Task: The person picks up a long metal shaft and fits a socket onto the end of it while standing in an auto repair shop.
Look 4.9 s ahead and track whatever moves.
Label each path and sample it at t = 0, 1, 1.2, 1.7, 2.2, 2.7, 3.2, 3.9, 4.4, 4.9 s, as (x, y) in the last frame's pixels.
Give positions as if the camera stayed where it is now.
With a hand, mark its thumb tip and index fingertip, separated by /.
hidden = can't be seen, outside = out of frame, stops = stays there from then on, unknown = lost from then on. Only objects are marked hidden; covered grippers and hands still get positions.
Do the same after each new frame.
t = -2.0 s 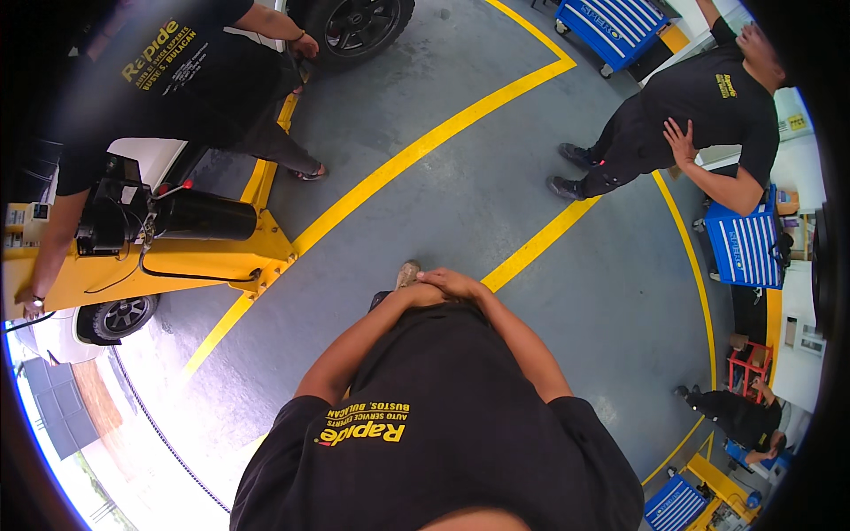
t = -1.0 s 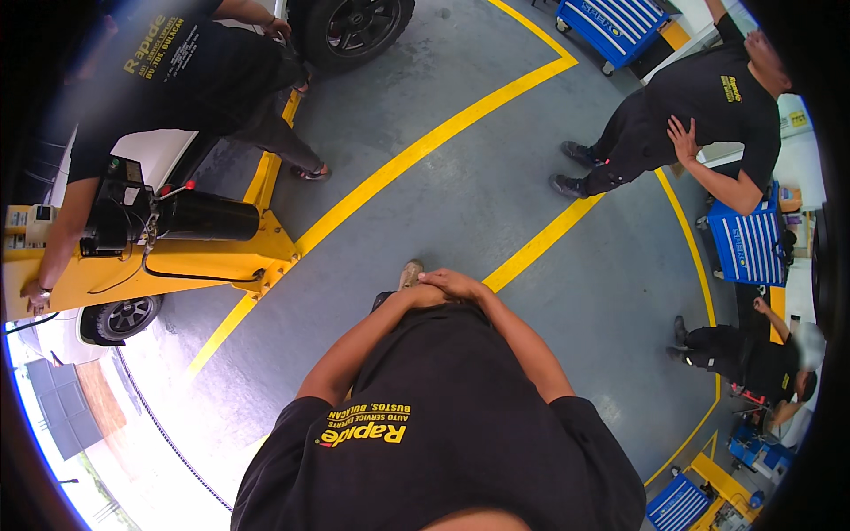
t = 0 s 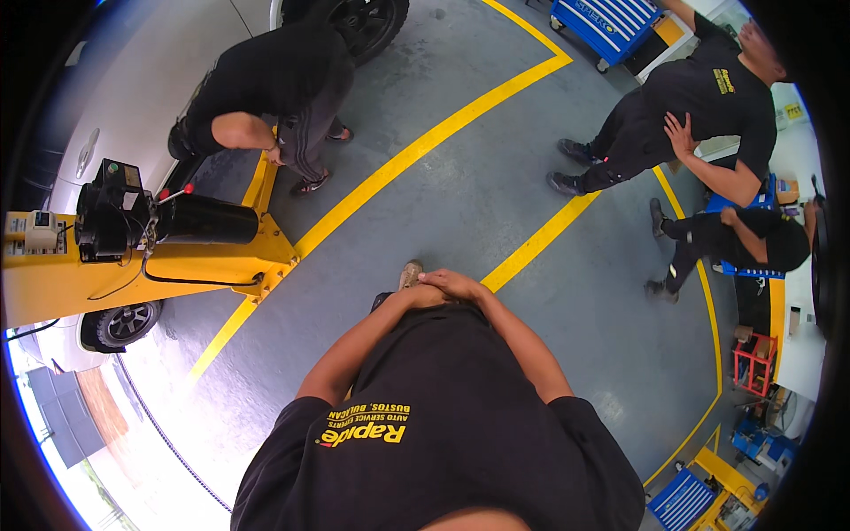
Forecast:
left hand: (448, 305)/(454, 306) (448, 302)/(453, 301) (449, 303)/(455, 301) (451, 304)/(456, 300) (453, 304)/(457, 304) (453, 305)/(458, 304) (452, 305)/(456, 304) (408, 279)/(400, 279) (585, 238)/(580, 242) (667, 295)/(662, 290)
right hand: (420, 277)/(416, 291) (422, 274)/(418, 288) (422, 274)/(421, 289) (422, 275)/(419, 288) (423, 276)/(420, 287) (425, 276)/(421, 289) (423, 277)/(420, 290) (545, 338)/(544, 340) (579, 356)/(576, 358) (574, 388)/(571, 391)

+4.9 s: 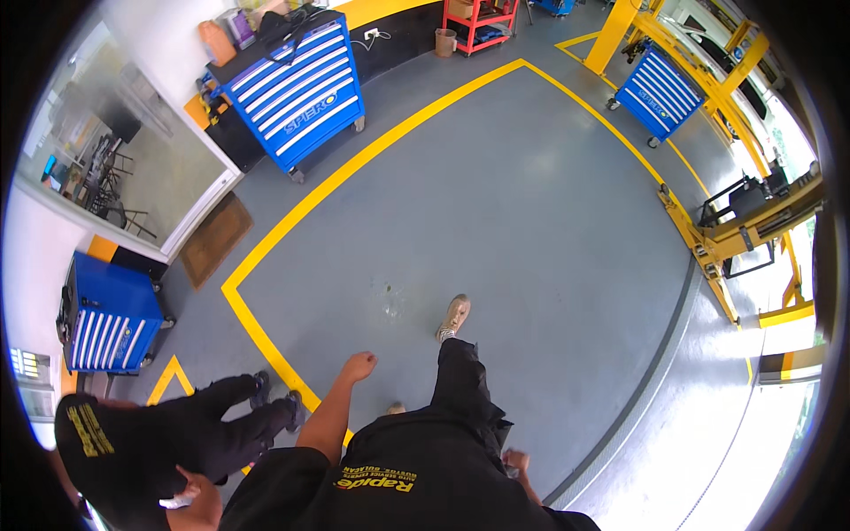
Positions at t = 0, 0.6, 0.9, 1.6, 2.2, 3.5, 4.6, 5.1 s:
left hand: (377, 357)/(373, 359) (398, 222)/(400, 231) (425, 174)/(424, 181) (488, 41)/(487, 46) (469, 27)/(468, 31) outside stops
right hand: (502, 458)/(506, 456) (550, 158)/(549, 161) (549, 157)/(548, 162) (570, 73)/(569, 76) (547, 33)/(547, 36) outside outside outside

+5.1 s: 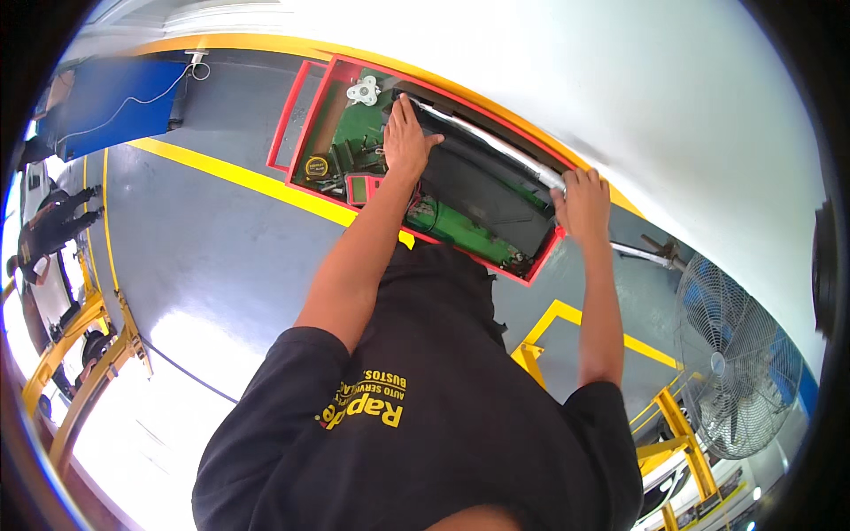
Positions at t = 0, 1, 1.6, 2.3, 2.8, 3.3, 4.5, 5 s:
long chrome torque wrench: (485, 139) (148, 299) (95, 332) (57, 290) (30, 242) (27, 227) hidden hidden
long black plastic tool case: (475, 173) (272, 287) hidden hidden hidden hidden hidden hidden
left hand: (440, 134)/(400, 95) (114, 334)/(122, 330) (78, 375)/(79, 363) (46, 323)/(45, 309) (26, 241)/(31, 237) (27, 226)/(33, 223) unknown
right hand: (557, 189)/(568, 180) (219, 260)/(220, 253) (105, 252)/(109, 259) (66, 231)/(70, 235) (58, 185)/(61, 185) (41, 185)/(44, 182) unknown

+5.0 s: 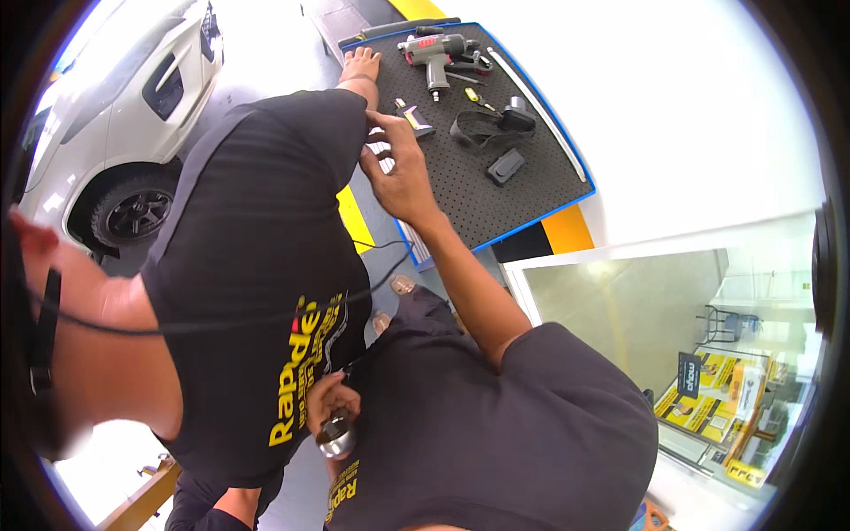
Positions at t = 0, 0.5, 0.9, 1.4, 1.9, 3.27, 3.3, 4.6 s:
long chrome torque wrench: (337, 430) (313, 388) (334, 396) (303, 408) (272, 396) (226, 244) (226, 244) (209, 260)
blue tool cabinet drawer with socket set: (401, 163) (401, 163) (401, 163) (394, 159) (406, 167) (367, 142) stops
left hand: (348, 401)/(337, 367) (346, 298)/(324, 264) (334, 423)/(320, 351) (313, 420)/(317, 364) (282, 406)/(296, 364) (230, 161)/(258, 159) (228, 165)/(256, 162) (196, 270)/(229, 249)
right hand: (366, 153)/(371, 121) (376, 139)/(378, 108) (369, 194)/(367, 201) (405, 175)/(403, 184) (410, 168)/(409, 173) (352, 144)/(358, 142) (355, 144)/(360, 141) (364, 129)/(362, 127)

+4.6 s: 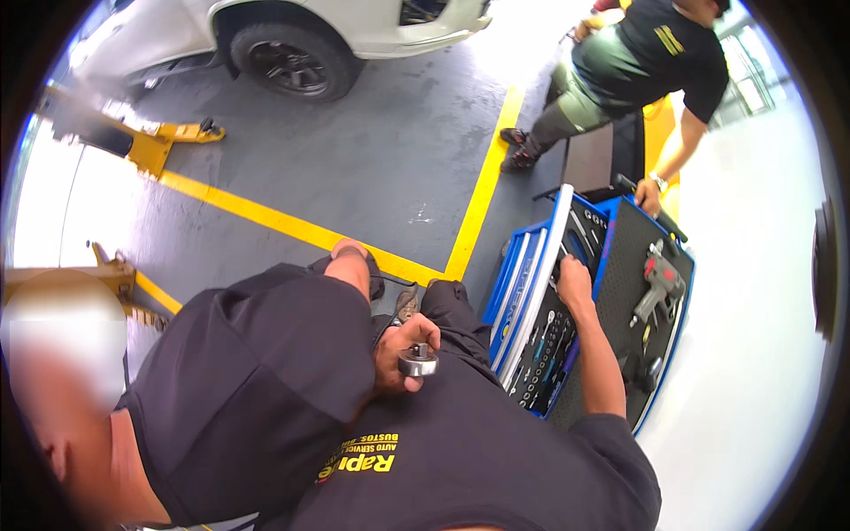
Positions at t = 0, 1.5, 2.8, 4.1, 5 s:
long chrome torque wrench: (417, 357) (580, 93) (493, 45) (511, 98) (502, 100)
chrome extension bar: (556, 283) (605, 103) (540, 55) (543, 130) (539, 129)
left hand: (417, 389)/(433, 343) (586, 56)/(585, 99) (520, 40)/(513, 61) (534, 79)/(512, 106) (526, 80)/(504, 114)
right hand: (570, 275)/(570, 270) (595, 115)/(600, 92) (568, 66)/(576, 64) (564, 222)/(571, 220) (610, 170)/(595, 174)

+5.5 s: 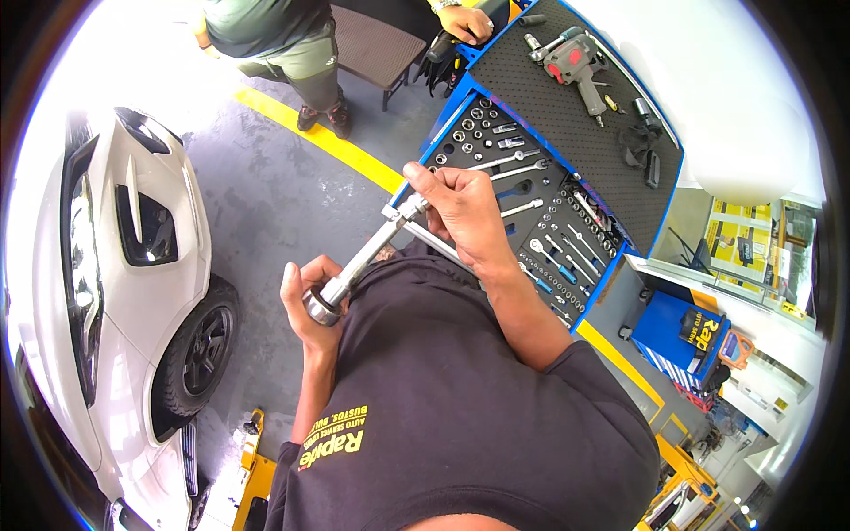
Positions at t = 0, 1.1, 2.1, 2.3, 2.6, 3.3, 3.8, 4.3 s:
long chrome torque wrench: (321, 308) (321, 355) (380, 272) (363, 322) (307, 405) (256, 469) (187, 474) (172, 468)
chrome extension bar: (364, 255) (382, 343) (367, 194) (348, 252) (275, 356) (225, 446) (157, 441) (140, 444)
short chrome socket: (414, 204) (464, 319) (361, 116) (328, 170) (227, 312) (192, 411) (130, 414) (118, 425)
slim metal socket: hidden hidden (411, 60) (315, 120) (204, 268) (178, 398) (134, 413) (111, 420)
left hand: (281, 267)/(332, 293) (302, 310)/(326, 338) (327, 267)/(378, 260) (316, 326)/(365, 310) (272, 412)/(307, 392) (234, 474)/(257, 457) (173, 477)/(192, 460) (170, 481)/(168, 450)
right hand: (410, 174)/(424, 206) (420, 337)/(375, 327) (409, 49)/(405, 51) (304, 108)/(302, 118) (205, 280)/(201, 260) (204, 422)/(206, 433) (140, 417)/(129, 405) (103, 429)/(127, 413)

